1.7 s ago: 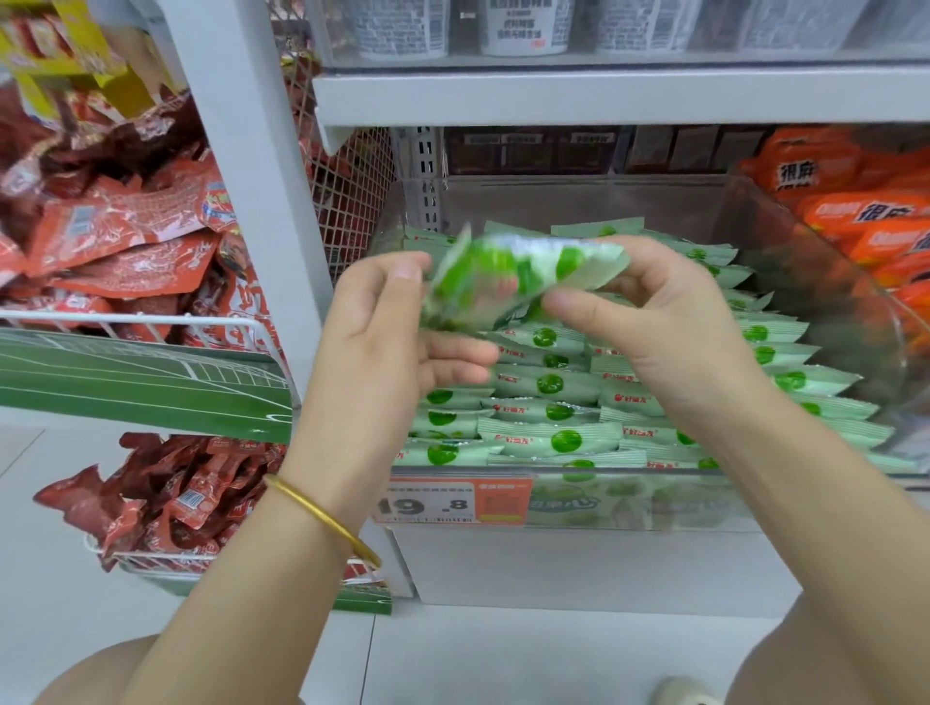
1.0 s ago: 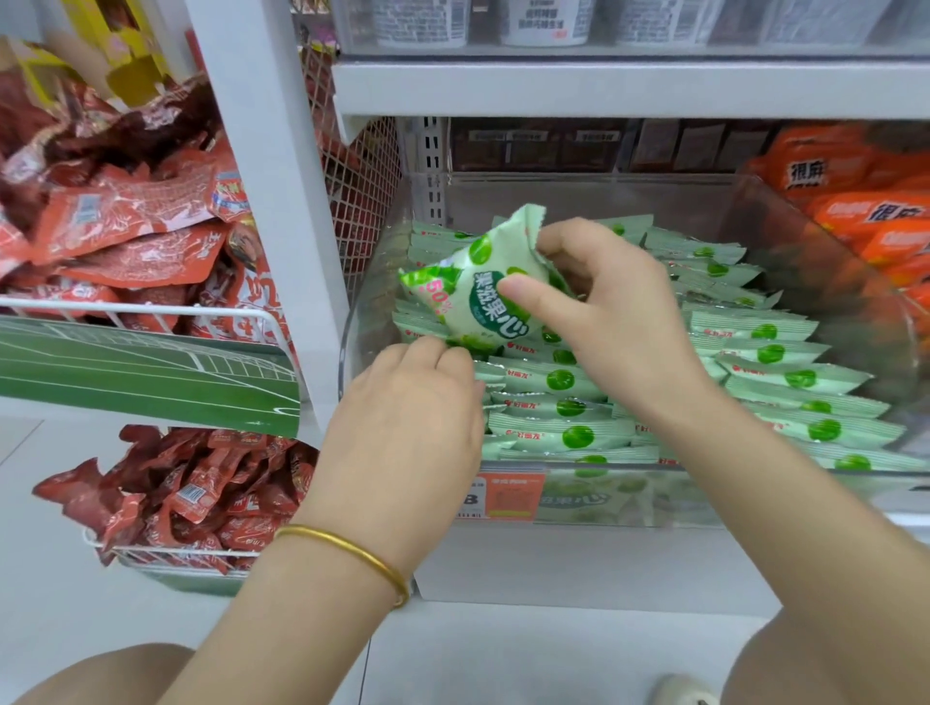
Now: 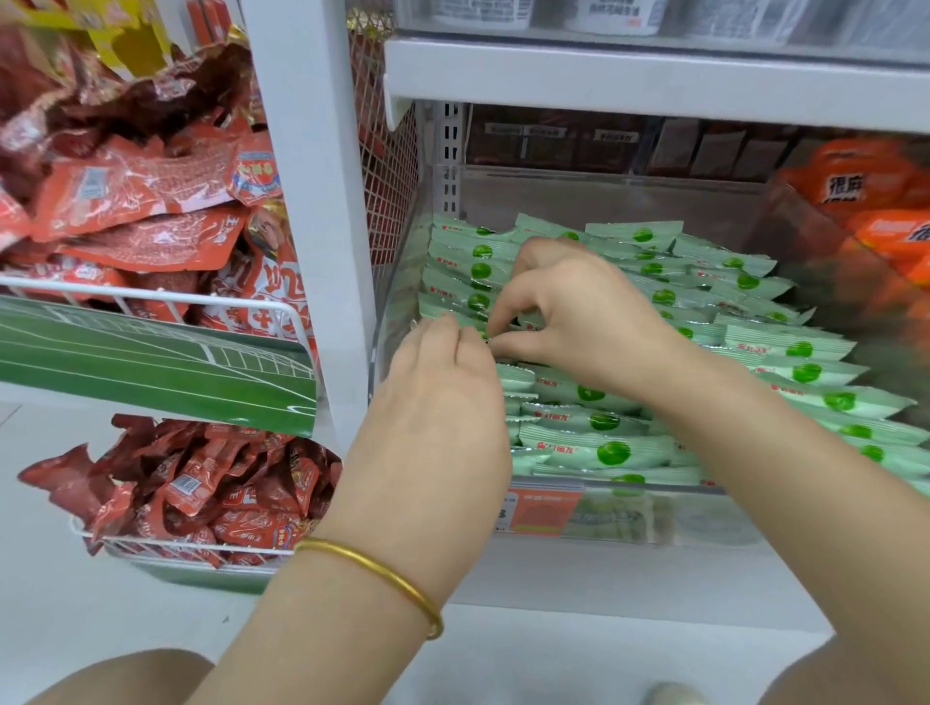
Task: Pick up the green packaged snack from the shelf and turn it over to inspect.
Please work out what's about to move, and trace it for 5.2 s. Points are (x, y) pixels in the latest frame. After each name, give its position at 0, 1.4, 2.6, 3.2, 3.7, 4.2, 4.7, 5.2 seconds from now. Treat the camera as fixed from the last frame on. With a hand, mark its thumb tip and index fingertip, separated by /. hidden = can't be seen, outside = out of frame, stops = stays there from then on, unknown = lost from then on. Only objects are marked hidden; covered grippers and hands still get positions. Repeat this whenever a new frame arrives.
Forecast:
green snack packet: (462, 323) (478, 310) (597, 256) (627, 305) (625, 309) (620, 297) (607, 290) (619, 281)
left hand: (449, 422)/(452, 367) (539, 376)/(484, 338) (536, 365)/(489, 296) (618, 309)/(567, 194) (639, 361)/(628, 235) (625, 361)/(609, 225) (597, 335)/(561, 265) (610, 338)/(602, 218)
right hand: (471, 341)/(480, 331) (494, 271)/(494, 273) (664, 243)/(663, 245) (677, 265)/(680, 274) (693, 241)/(663, 232) (651, 301)/(636, 248) (653, 283)/(623, 228) (648, 274)/(658, 242)

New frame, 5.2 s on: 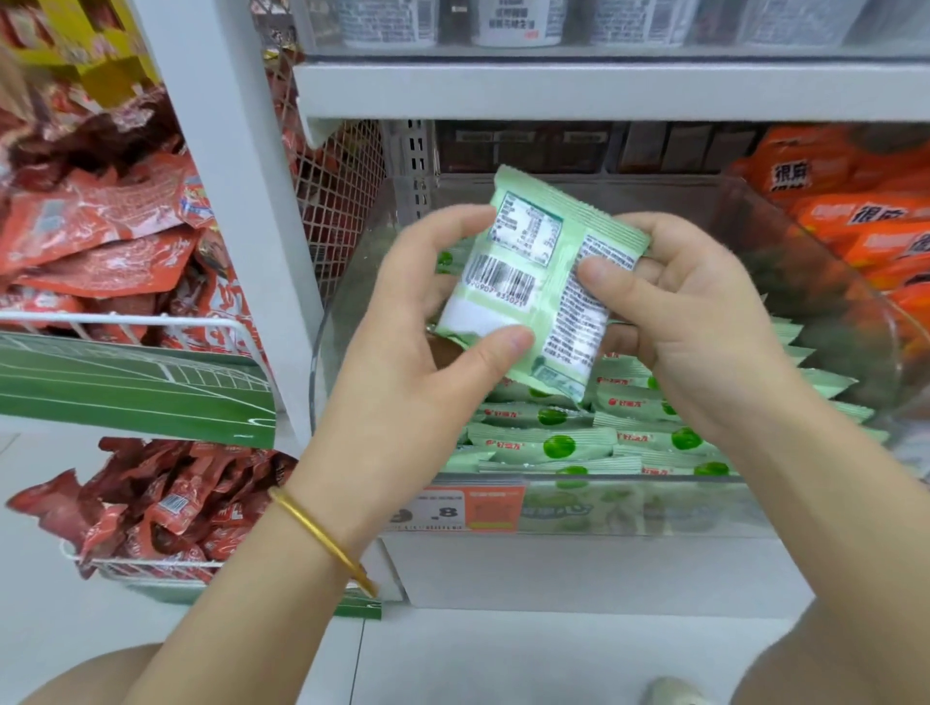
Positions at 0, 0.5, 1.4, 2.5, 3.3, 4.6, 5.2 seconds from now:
green snack packet: (541, 281) (542, 282) (492, 294) (420, 316) (436, 314) (417, 326) (410, 317)
left hand: (533, 336)/(513, 221) (530, 348)/(527, 247) (442, 310)/(454, 241) (428, 372)/(437, 348) (419, 406)/(449, 330) (466, 387)/(421, 335) (447, 364)/(413, 313)
right hand: (567, 272)/(581, 240) (580, 272)/(586, 248) (512, 333)/(509, 268) (431, 320)/(451, 303) (438, 322)/(457, 304) (421, 334)/(449, 326) (419, 336)/(440, 332)

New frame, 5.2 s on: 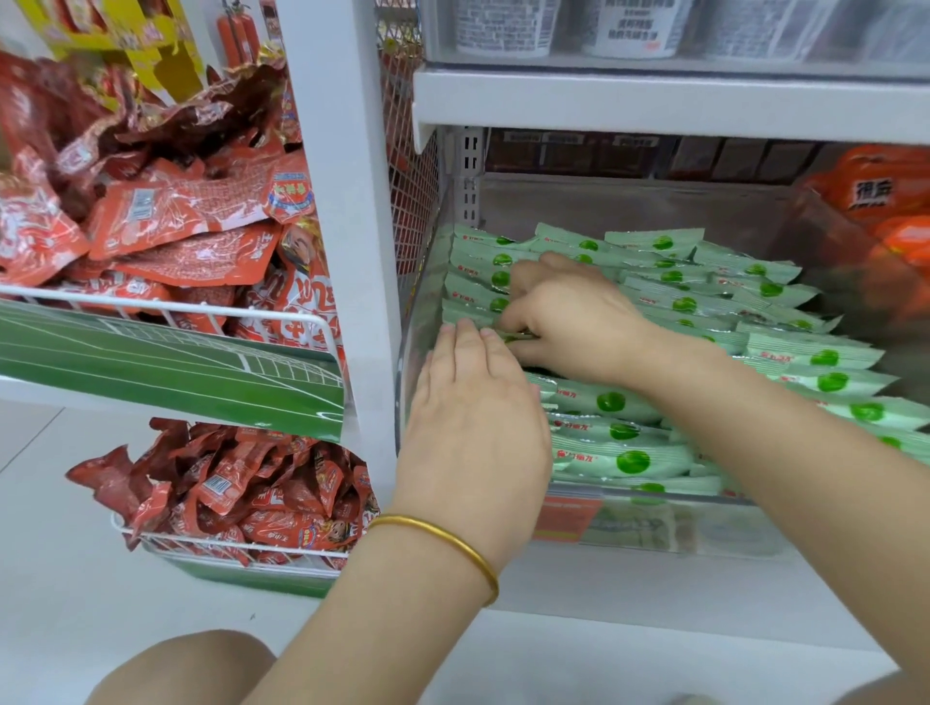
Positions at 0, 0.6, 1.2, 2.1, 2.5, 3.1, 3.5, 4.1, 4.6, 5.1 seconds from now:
green snack packet: (477, 320) (487, 324) (498, 291) (650, 329) (689, 329) (671, 303) (642, 285) (690, 306) (658, 305) (658, 280)
left hand: (523, 371)/(483, 317) (530, 357)/(485, 310) (537, 351)/(492, 312) (655, 331)/(621, 240) (683, 369)/(693, 253) (627, 341)/(635, 261) (631, 343)/(667, 254) (687, 382)/(699, 241) (613, 313)/(607, 263) (492, 278)/(513, 252)
right hand: (484, 339)/(501, 336) (512, 307)/(516, 306) (513, 250)/(513, 257) (689, 274)/(696, 281) (690, 282)/(686, 287) (727, 261)/(692, 302) (774, 220)/(672, 263) (719, 286)/(701, 237) (718, 266)/(702, 225) (650, 269)/(678, 235)

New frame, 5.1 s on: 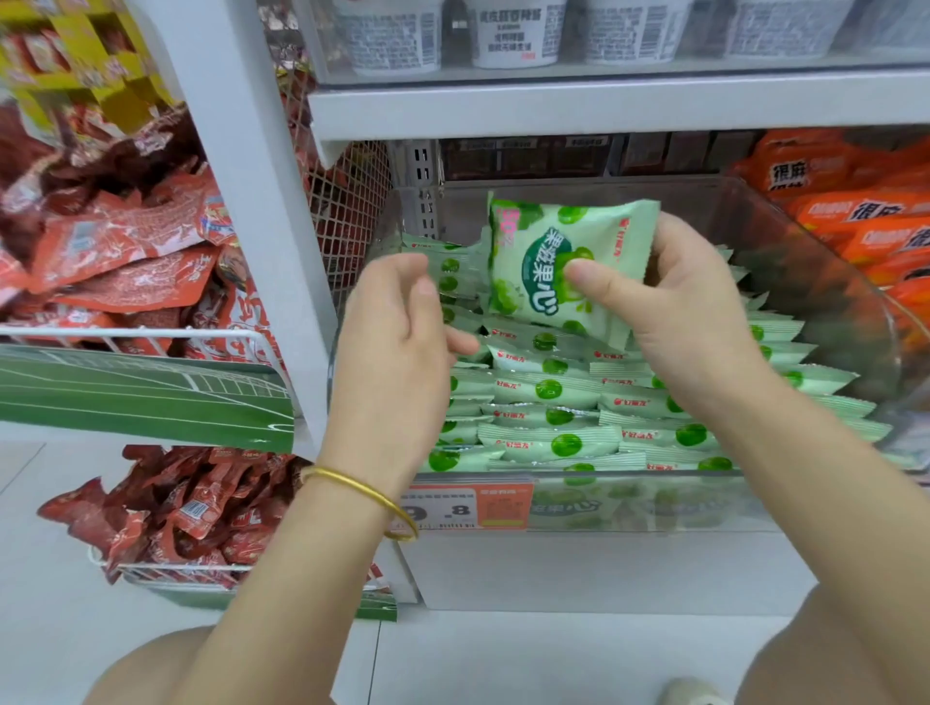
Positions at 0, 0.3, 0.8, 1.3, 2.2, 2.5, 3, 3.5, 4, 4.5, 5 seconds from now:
green snack packet: (567, 270) (523, 250) (434, 306) (430, 321) (434, 311) (437, 312) (432, 294) (443, 271) (496, 204) (582, 293) (597, 315)
left hand: (415, 281)/(436, 255) (484, 354)/(449, 308) (442, 353)/(439, 363) (433, 353)/(441, 353) (459, 328)/(431, 301) (466, 333)/(429, 301) (474, 337)/(433, 295) (481, 335)/(433, 295) (470, 335)/(433, 302) (537, 282)/(492, 200) (573, 349)/(580, 256)
right hand: (564, 261)/(583, 227) (523, 238)/(541, 214) (413, 310)/(425, 274) (435, 314)/(438, 300) (460, 293)/(463, 295) (443, 307)/(450, 302) (449, 261)/(450, 267) (470, 232)/(465, 234) (549, 217)/(547, 214) (626, 245)/(639, 251) (630, 265)/(622, 211)

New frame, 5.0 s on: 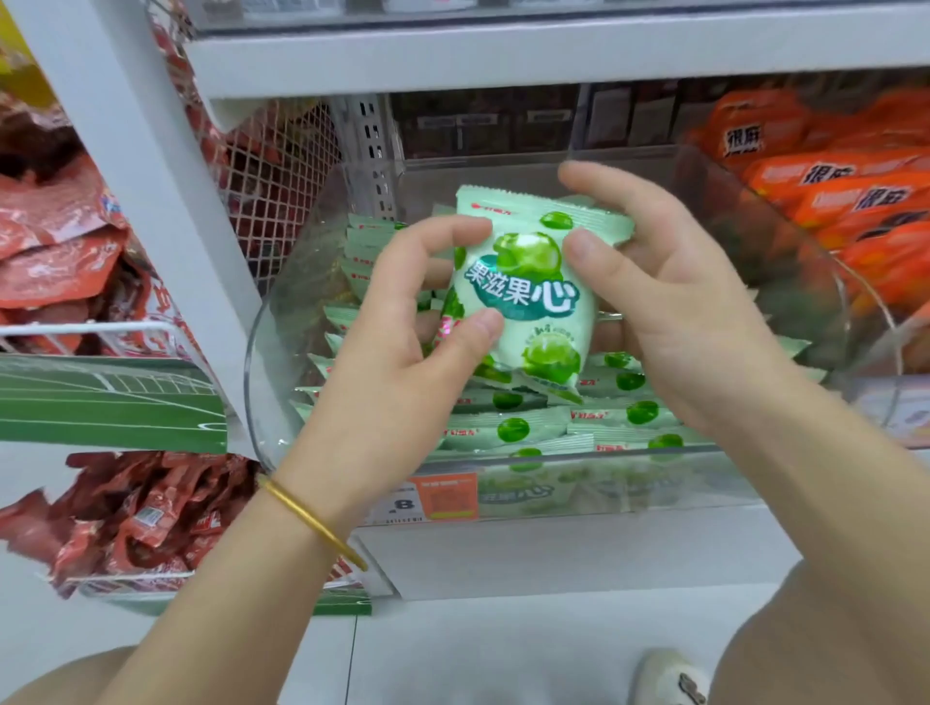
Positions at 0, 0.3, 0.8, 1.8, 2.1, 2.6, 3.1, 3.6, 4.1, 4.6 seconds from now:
green snack packet: (530, 288) (538, 294) (542, 289) (525, 274) (513, 274) (461, 290) (395, 230) (385, 270) (373, 288) (368, 291)
left hand: (508, 326)/(508, 224) (535, 367)/(529, 225) (577, 360)/(506, 238) (530, 344)/(476, 163) (494, 291)/(423, 222) (365, 240)/(384, 248) (414, 316)/(393, 315) (409, 331)/(384, 305) (387, 340)/(372, 300) (369, 346)/(363, 307)
right hand: (565, 233)/(558, 175) (575, 240)/(573, 220) (573, 239)/(567, 197) (562, 267)/(557, 198) (583, 251)/(558, 222) (488, 318)/(454, 232) (398, 237)/(450, 249) (387, 274)/(423, 255) (396, 282)/(404, 265) (352, 305)/(370, 293)

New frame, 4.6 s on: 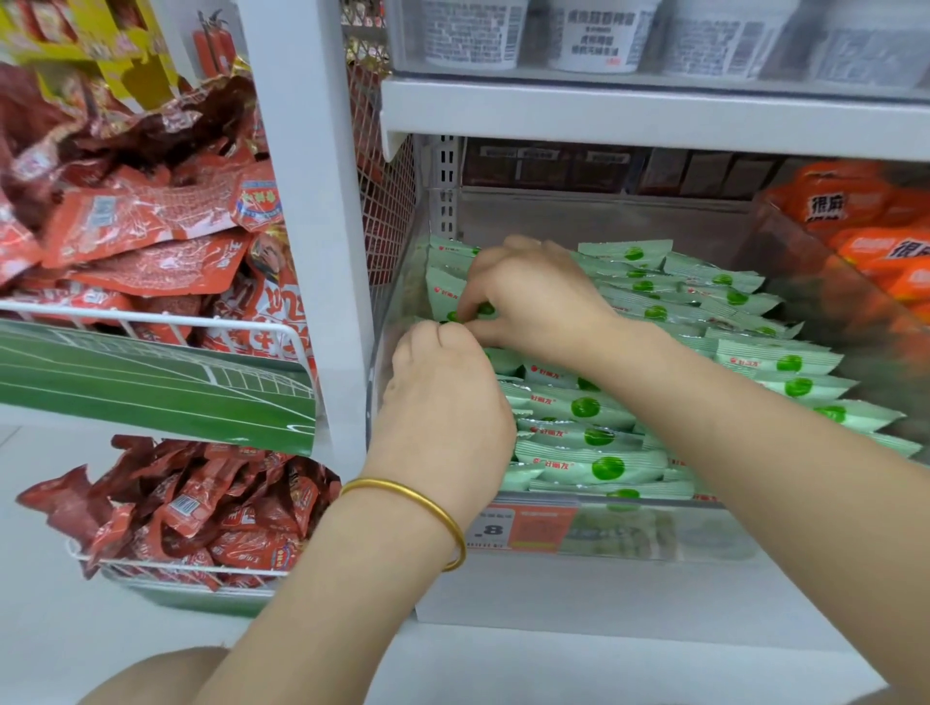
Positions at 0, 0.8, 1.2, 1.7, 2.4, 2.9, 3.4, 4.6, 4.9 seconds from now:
green snack packet: (458, 313) (483, 313) (470, 307) (476, 264) (666, 354) (683, 340) (684, 317) (690, 321) (674, 321)
left hand: (463, 368)/(458, 329) (504, 328)/(470, 291) (506, 328)/(467, 304) (502, 328)/(468, 308) (640, 372)/(661, 283) (655, 420)/(671, 274) (619, 378)/(636, 266) (668, 408)/(647, 213) (635, 360)/(648, 255)
right hand: (443, 325)/(455, 314) (512, 253)/(497, 245) (461, 292)/(477, 292) (490, 220)/(486, 233) (686, 279)/(665, 278) (695, 296)/(674, 306) (713, 287)/(697, 295) (690, 315)/(692, 254) (680, 321)/(691, 259)

